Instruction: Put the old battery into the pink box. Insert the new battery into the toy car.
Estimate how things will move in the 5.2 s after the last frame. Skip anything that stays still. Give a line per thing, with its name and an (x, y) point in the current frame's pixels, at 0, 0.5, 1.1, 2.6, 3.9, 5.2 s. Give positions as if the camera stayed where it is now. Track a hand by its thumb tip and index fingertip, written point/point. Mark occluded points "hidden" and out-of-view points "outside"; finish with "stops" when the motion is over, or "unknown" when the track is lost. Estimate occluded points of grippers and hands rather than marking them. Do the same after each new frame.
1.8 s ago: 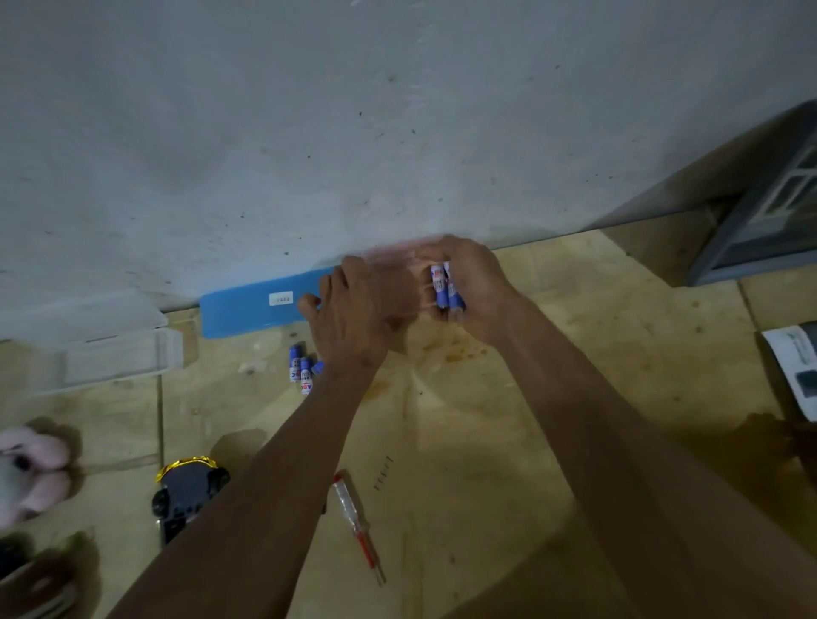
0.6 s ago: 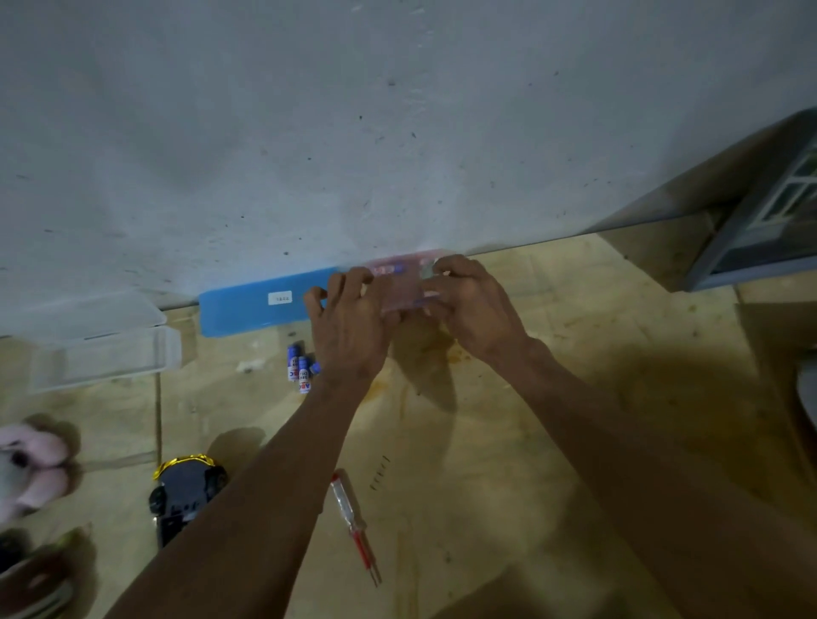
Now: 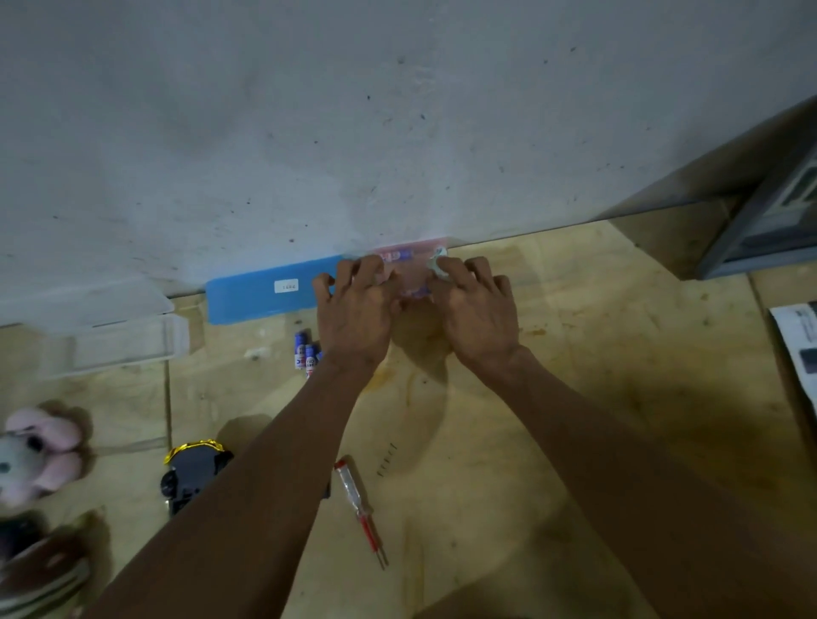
blue and white battery: (300, 350) (300, 350) (300, 350) (164, 477) outside outside
blue and white battery: (310, 360) (310, 360) (310, 360) hidden hidden outside
blue and white battery: (319, 356) (318, 358) (317, 360) hidden hidden outside
yellow toy car: (195, 480) (195, 480) (211, 501) (152, 515) (41, 571) (52, 570)
left hand: (390, 297)/(386, 280) (313, 358)/(309, 319) (217, 583)/(149, 484) outside/(85, 476) outside outside
right hand: (445, 305)/(437, 282) (388, 351)/(385, 314) (291, 395)/(312, 363) (168, 463)/(177, 445) outside outside

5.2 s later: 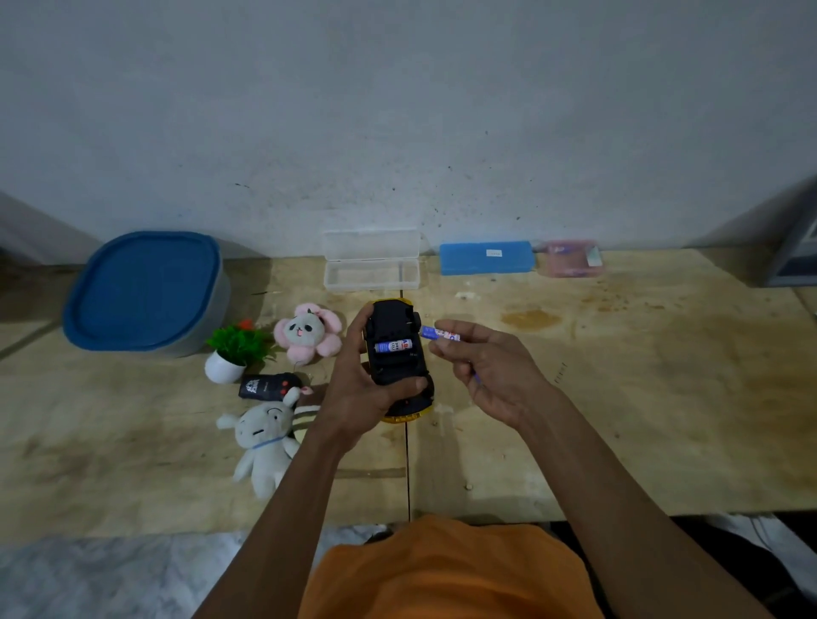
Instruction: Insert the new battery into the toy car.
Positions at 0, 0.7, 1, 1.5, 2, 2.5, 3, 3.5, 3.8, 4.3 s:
blue and white battery: (440, 334) (394, 340) (393, 351) (393, 352) (396, 359) (397, 357) (385, 353) (391, 355) (389, 359) (391, 366)
blue and white battery: (476, 379) hidden hidden hidden (448, 341) (443, 341) (409, 348) (391, 367) (389, 372) (398, 376)
left hand: (424, 387)/(381, 308) (412, 385)/(388, 302) (417, 388)/(391, 304) (412, 385)/(386, 301) (410, 401)/(380, 312) (411, 403)/(381, 311) (402, 395)/(376, 307) (406, 398)/(373, 311) (402, 402)/(371, 311) (409, 405)/(379, 317)
right hand: (439, 345)/(438, 330) (399, 344)/(386, 326) (398, 356)/(389, 345) (394, 350)/(385, 345) (433, 331)/(439, 314) (439, 327)/(435, 323) (412, 341)/(421, 329) (397, 355)/(413, 363) (389, 365)/(411, 366) (393, 350)/(406, 331)

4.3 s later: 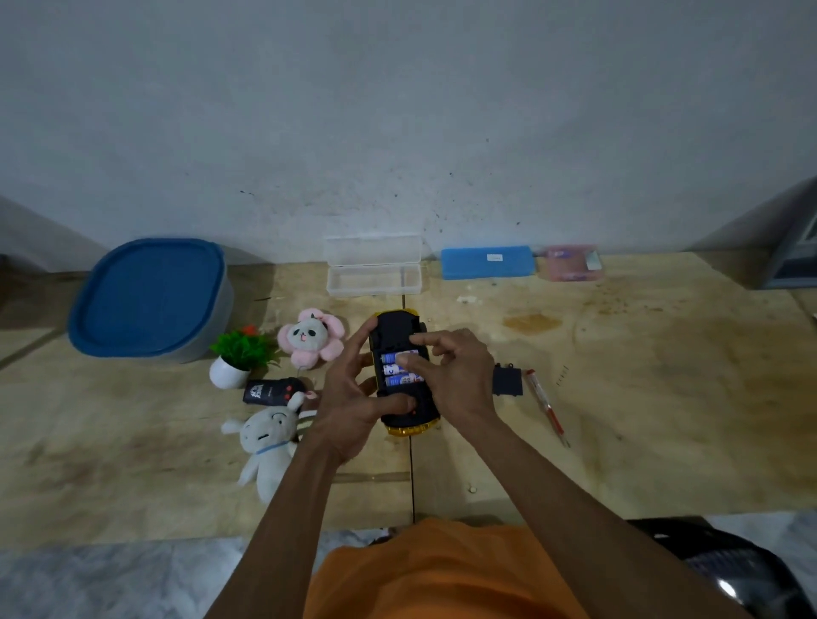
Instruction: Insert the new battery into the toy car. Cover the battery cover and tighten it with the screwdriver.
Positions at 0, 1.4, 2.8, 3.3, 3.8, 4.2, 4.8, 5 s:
blue and white battery: (398, 357) (443, 370) hidden hidden hidden hidden hidden hidden
blue and white battery: (397, 369) (445, 380) hidden hidden hidden hidden hidden hidden
blue and white battery: (403, 379) (449, 388) hidden hidden hidden hidden hidden hidden
yellow toy car: (403, 371) (447, 384) (441, 375) (442, 379) (445, 377) (443, 374) stops
black battery cover: (507, 380) (518, 367) (456, 363) (453, 370) (455, 370) (455, 364) stops
left hand: (415, 407)/(384, 321) (460, 415)/(432, 344) (452, 419)/(424, 329) (453, 421)/(424, 333) (458, 418)/(428, 329) (454, 415)/(429, 326) (435, 367)/(422, 324) (430, 369)/(422, 325)
right hand: (398, 354)/(411, 335) (508, 375)/(516, 373) (449, 343)/(448, 345) (441, 352)/(443, 347) (442, 357)/(449, 346) (445, 356)/(453, 345) (445, 352)/(444, 338) (445, 357)/(443, 344)

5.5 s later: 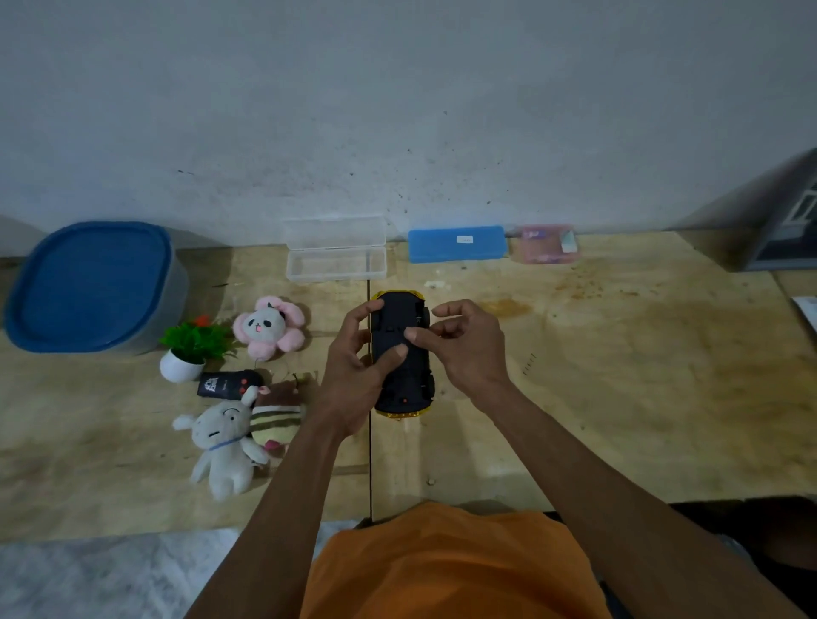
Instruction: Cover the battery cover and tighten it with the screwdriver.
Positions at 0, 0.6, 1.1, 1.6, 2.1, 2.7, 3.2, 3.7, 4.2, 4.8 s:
yellow toy car: (401, 352) (427, 370) (419, 372) (402, 362) (408, 354) (414, 355) (415, 354) (417, 352) (418, 353) (415, 333)
black battery cover: (398, 350) (426, 365) (418, 368) (399, 357) (406, 351) (411, 350) (413, 349) (414, 347) (416, 348) (414, 328)
red and clear screwdriver: hidden hidden (481, 344) (443, 290) (446, 286) (452, 285) (452, 287) (454, 283) (453, 286) (440, 265)
left hand: (403, 349)/(385, 306) (430, 363)/(419, 322) (421, 367)/(408, 324) (406, 361)/(393, 310) (413, 355)/(398, 303) (418, 356)/(404, 303) (418, 354)/(404, 302) (422, 350)/(406, 298) (424, 351)/(408, 300) (422, 331)/(405, 275)
right hand: (408, 328)/(436, 315) (492, 363)/(491, 347) (484, 316)/(486, 311) (434, 295)/(458, 256) (436, 287)/(465, 250) (440, 287)/(469, 251) (442, 289)/(471, 251) (441, 288)/(472, 249) (441, 288)/(468, 241) (441, 253)/(448, 212)

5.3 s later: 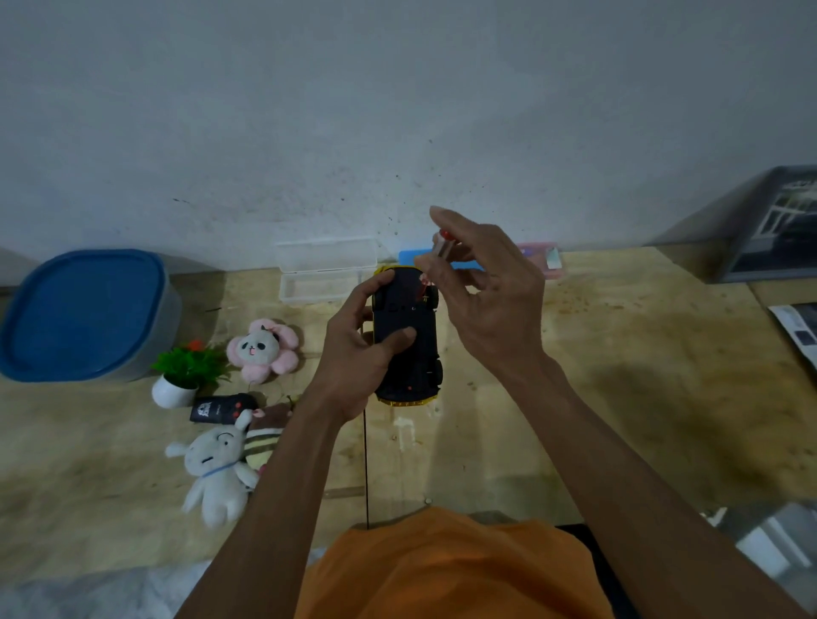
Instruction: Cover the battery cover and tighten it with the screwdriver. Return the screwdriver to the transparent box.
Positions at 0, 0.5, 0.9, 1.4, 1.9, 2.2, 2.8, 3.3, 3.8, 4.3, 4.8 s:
yellow toy car: (407, 336) (405, 333) (407, 334) (396, 344) (376, 376) (368, 393) (409, 385) (433, 373) (442, 381) (431, 401) (431, 401)
black battery cover: (405, 331) (402, 328) (404, 329) (393, 339) (373, 372) (367, 390) hidden hidden hidden hidden hidden
red and clear screwdriver: (434, 264) (432, 263) (426, 265) (421, 274) (401, 307) (427, 328) (532, 341) (556, 327) (548, 341) (507, 339) (351, 279)
left hand: (412, 334)/(395, 276) (410, 332)/(393, 272) (412, 335)/(396, 276) (401, 343)/(383, 286) (376, 368)/(346, 311) (350, 370)/(334, 332) (414, 364)/(395, 331) (447, 364)/(433, 339) (463, 381)/(449, 347) (415, 381)/(384, 368) (310, 306)/(295, 286)
right hand: (435, 250)/(447, 206) (433, 246)/(446, 203) (434, 253)/(443, 212) (414, 262)/(436, 223) (405, 297)/(430, 259) (431, 322)/(467, 287) (532, 336)/(562, 305) (553, 321)/(574, 290) (544, 333)/(557, 302) (500, 320)/(505, 308) (354, 285)/(353, 281)

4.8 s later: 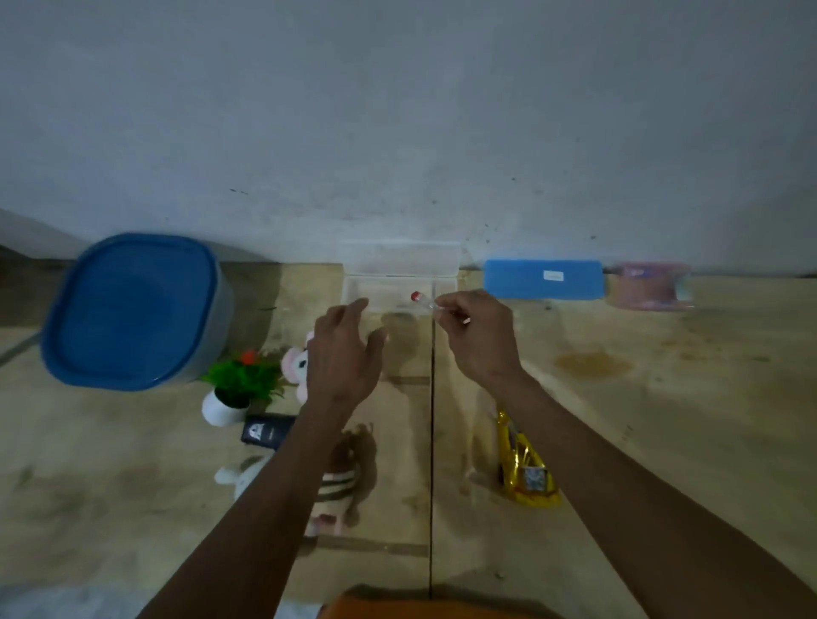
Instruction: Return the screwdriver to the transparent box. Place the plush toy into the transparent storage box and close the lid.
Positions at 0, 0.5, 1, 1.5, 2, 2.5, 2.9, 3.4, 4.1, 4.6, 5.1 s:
red and clear screwdriver: (434, 305) (387, 294) (391, 290) hidden hidden hidden hidden hidden hidden hidden hidden
blue storage box lid: (129, 311) (129, 311) (129, 311) (129, 311) (129, 311) (129, 311) (129, 311) (129, 311) (143, 311) (145, 307) (49, 399)
left hand: (382, 332)/(364, 303) (359, 299)/(344, 279) (358, 299)/(342, 279) (357, 307)/(359, 282) (360, 303)/(360, 290) (361, 292)/(360, 281) (361, 292)/(362, 270) (192, 457)/(182, 439) (67, 307)/(58, 303) (91, 304)/(60, 289) outside
right hand: (437, 313)/(436, 306) (400, 296)/(388, 290) (420, 275)/(417, 242) (421, 309)/(417, 287) (422, 303)/(420, 290) (421, 292)/(419, 279) (417, 293)/(418, 279) (285, 429)/(279, 412) (169, 318)/(188, 311) (156, 311)/(191, 302) (58, 421)/(123, 381)

